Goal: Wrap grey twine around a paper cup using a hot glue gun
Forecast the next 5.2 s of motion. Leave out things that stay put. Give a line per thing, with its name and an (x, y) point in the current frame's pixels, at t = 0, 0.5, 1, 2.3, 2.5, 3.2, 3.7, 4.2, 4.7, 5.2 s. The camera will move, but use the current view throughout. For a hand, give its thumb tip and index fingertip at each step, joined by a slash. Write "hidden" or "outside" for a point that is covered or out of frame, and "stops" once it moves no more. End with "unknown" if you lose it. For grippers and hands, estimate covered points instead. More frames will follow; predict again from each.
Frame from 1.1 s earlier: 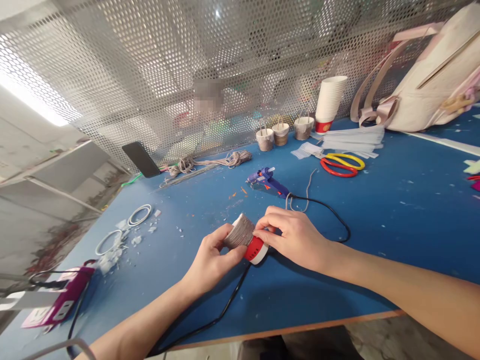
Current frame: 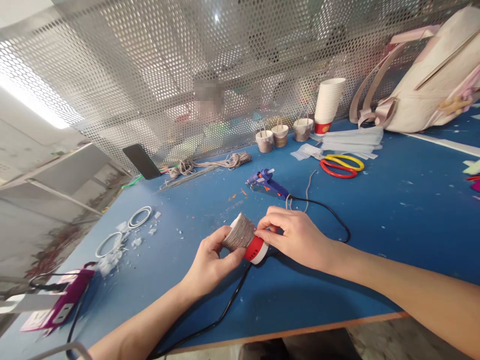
twine-wrapped red and white paper cup: (246, 238) (246, 237) (247, 239) (248, 241) (248, 243) (246, 251) (249, 237) (249, 239) (248, 238) (249, 234)
left hand: (244, 250)/(242, 247) (243, 251)/(243, 246) (241, 250)/(243, 248) (237, 248)/(237, 252) (228, 234)/(235, 250) (222, 227)/(235, 253) (243, 247)/(241, 237) (243, 244)/(241, 239) (238, 245)/(239, 237) (244, 246)/(240, 241)
right hand: (257, 232)/(260, 235) (259, 231)/(261, 235) (259, 230)/(260, 234) (257, 235)/(263, 238) (255, 236)/(262, 239) (250, 249)/(247, 226) (255, 239)/(253, 216) (257, 236)/(254, 216) (261, 226)/(252, 215) (255, 239)/(254, 215)

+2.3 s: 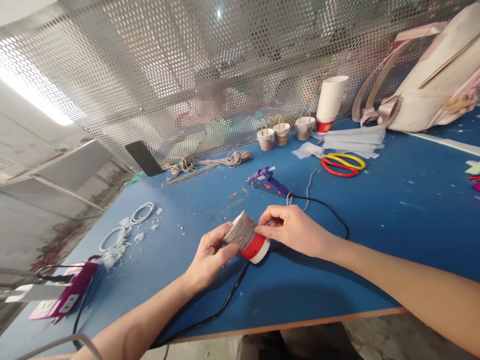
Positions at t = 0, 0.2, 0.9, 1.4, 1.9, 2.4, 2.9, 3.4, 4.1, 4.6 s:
twine-wrapped red and white paper cup: (247, 237) (248, 239) (247, 247) (249, 233) (250, 235) (248, 234) (250, 230) (247, 232) (242, 226) (245, 227)
left hand: (237, 243)/(237, 247) (228, 230)/(235, 246) (222, 222)/(235, 248) (243, 243)/(242, 233) (243, 240)/(241, 235) (239, 241)/(239, 233) (244, 242)/(240, 237) (250, 242)/(249, 237) (246, 240)/(245, 237) (245, 243)/(249, 240)
right hand: (256, 231)/(262, 234) (255, 232)/(262, 236) (250, 244)/(247, 223) (255, 235)/(253, 213) (257, 232)/(254, 213) (261, 223)/(252, 212) (255, 235)/(254, 212) (256, 235)/(254, 224) (255, 232)/(255, 232) (256, 223)/(256, 227)

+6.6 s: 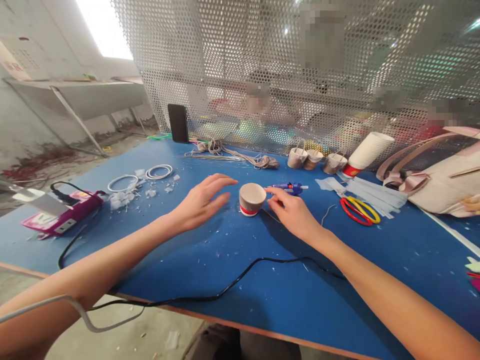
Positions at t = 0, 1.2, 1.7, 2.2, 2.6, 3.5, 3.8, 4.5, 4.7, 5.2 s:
twine-wrapped red and white paper cup: (251, 199) (251, 199) (251, 199) (251, 199) (251, 199) (251, 199) (251, 199) (251, 199) (247, 197) (269, 184)
grey twine strand: (323, 220) (323, 220) (323, 220) (323, 220) (323, 220) (323, 220) (323, 220) (323, 220) (323, 220) (298, 221)
black power cord: (234, 284) (234, 284) (234, 284) (234, 284) (240, 268) (281, 277) (277, 282) (255, 291) stops
left hand: (229, 194)/(237, 187) (166, 202)/(159, 214) (133, 178)/(135, 190) (138, 208)/(150, 207) (200, 241)/(210, 243) (312, 335)/(325, 283) (189, 230)/(194, 206) (193, 210)/(195, 192) (226, 265)/(239, 238) (203, 202)/(206, 188)
right hand: (271, 201)/(262, 194) (175, 215)/(169, 212) (136, 208)/(142, 203) (153, 225)/(160, 210) (270, 261)/(264, 258) (302, 240)/(302, 252) (310, 262)/(313, 275) (261, 215)/(264, 198) (240, 205)/(246, 184) (262, 189)/(268, 166)

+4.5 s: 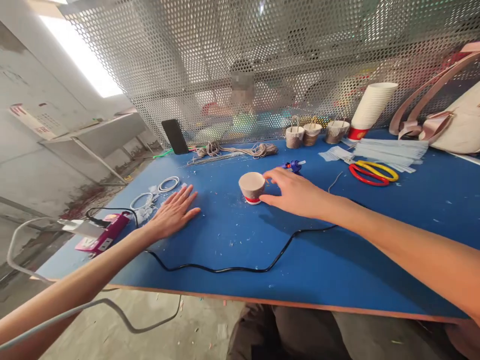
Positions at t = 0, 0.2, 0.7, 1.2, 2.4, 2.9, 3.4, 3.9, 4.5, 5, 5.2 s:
twine-wrapped red and white paper cup: (252, 187) (249, 187) (264, 169) (253, 181) (262, 199) (267, 199) (265, 200) (267, 206) (264, 205) (259, 198) (259, 201)
grey twine strand: (330, 187) (330, 187) (302, 197) (329, 185) (316, 193) (316, 193) (308, 192) (320, 193) stops
left hand: (203, 210)/(201, 194) (240, 252)/(249, 226) (211, 201)/(211, 188) (259, 210)/(261, 193) (252, 194)/(256, 193) (264, 197)/(271, 199) (250, 204)/(261, 205) (265, 215)/(261, 218) (263, 216)/(261, 213) (258, 213)/(262, 209) (258, 217)/(264, 213)
right hand: (261, 199)/(263, 184) (243, 196)/(244, 175) (256, 175)/(259, 152) (248, 189)/(247, 165) (262, 214)/(260, 188) (265, 201)/(267, 188) (281, 181)/(281, 191) (275, 191)/(275, 198) (284, 187)/(281, 191) (271, 205)/(265, 204) (272, 204)/(270, 212)

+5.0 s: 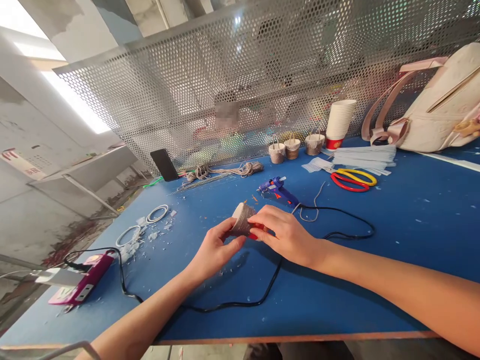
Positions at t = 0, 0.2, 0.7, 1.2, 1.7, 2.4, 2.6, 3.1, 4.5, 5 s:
twine-wrapped red and white paper cup: (245, 221) (246, 224) (248, 225) (242, 218) (248, 213) (240, 209) (244, 212) (240, 214) (244, 217) (245, 219)
blue hot glue gun: (276, 188) (276, 188) (276, 188) (276, 188) (276, 188) (276, 188) (274, 186) (277, 219) (275, 234) (275, 230)
grey twine strand: (301, 211) (302, 211) (302, 212) (301, 212) (297, 211) (266, 263) stops
left hand: (245, 237)/(250, 232) (246, 241)/(252, 236) (247, 241)/(250, 236) (244, 222)/(244, 226) (248, 226)/(245, 229) (243, 220)/(243, 216) (245, 224)/(246, 220) (244, 226)/(245, 222) (246, 230)/(247, 230) (245, 233)/(247, 230)
right hand: (256, 228)/(250, 228) (257, 226)/(257, 235) (260, 218)/(261, 227) (259, 227)/(256, 222) (262, 230)/(263, 237) (284, 184)/(287, 186) (273, 194)/(276, 191) (280, 227)/(285, 226) (280, 242)/(284, 240) (279, 240)/(285, 238)

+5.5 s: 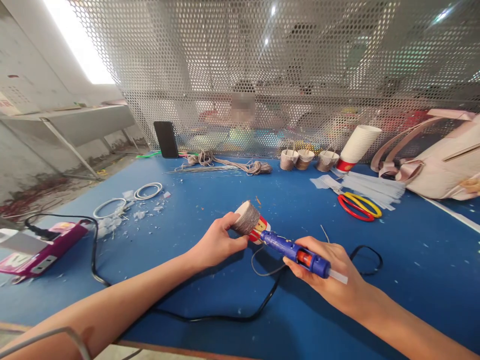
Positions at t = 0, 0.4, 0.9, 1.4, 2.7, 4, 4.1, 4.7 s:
twine-wrapped red and white paper cup: (252, 222) (252, 222) (251, 222) (251, 225) (244, 219) (255, 238) (256, 238) (260, 244)
blue hot glue gun: (295, 253) (296, 250) (299, 245) (299, 242) (310, 220) (289, 200) stops
grey twine strand: (265, 275) (265, 275) (265, 275) (265, 275) (265, 275) (318, 233) stops
left hand: (246, 238)/(252, 233) (245, 239)/(252, 234) (244, 241)/(252, 235) (243, 242)/(250, 237) (247, 228)/(249, 221) (258, 252)/(257, 250) (258, 253)/(259, 249) (261, 259)/(261, 253)
right hand: (291, 258)/(294, 257) (291, 257)/(294, 256) (293, 254)/(297, 253) (294, 248)/(301, 253) (310, 216)/(299, 233) (274, 248)/(273, 260) (272, 255)/(275, 262) (276, 252)/(274, 259)

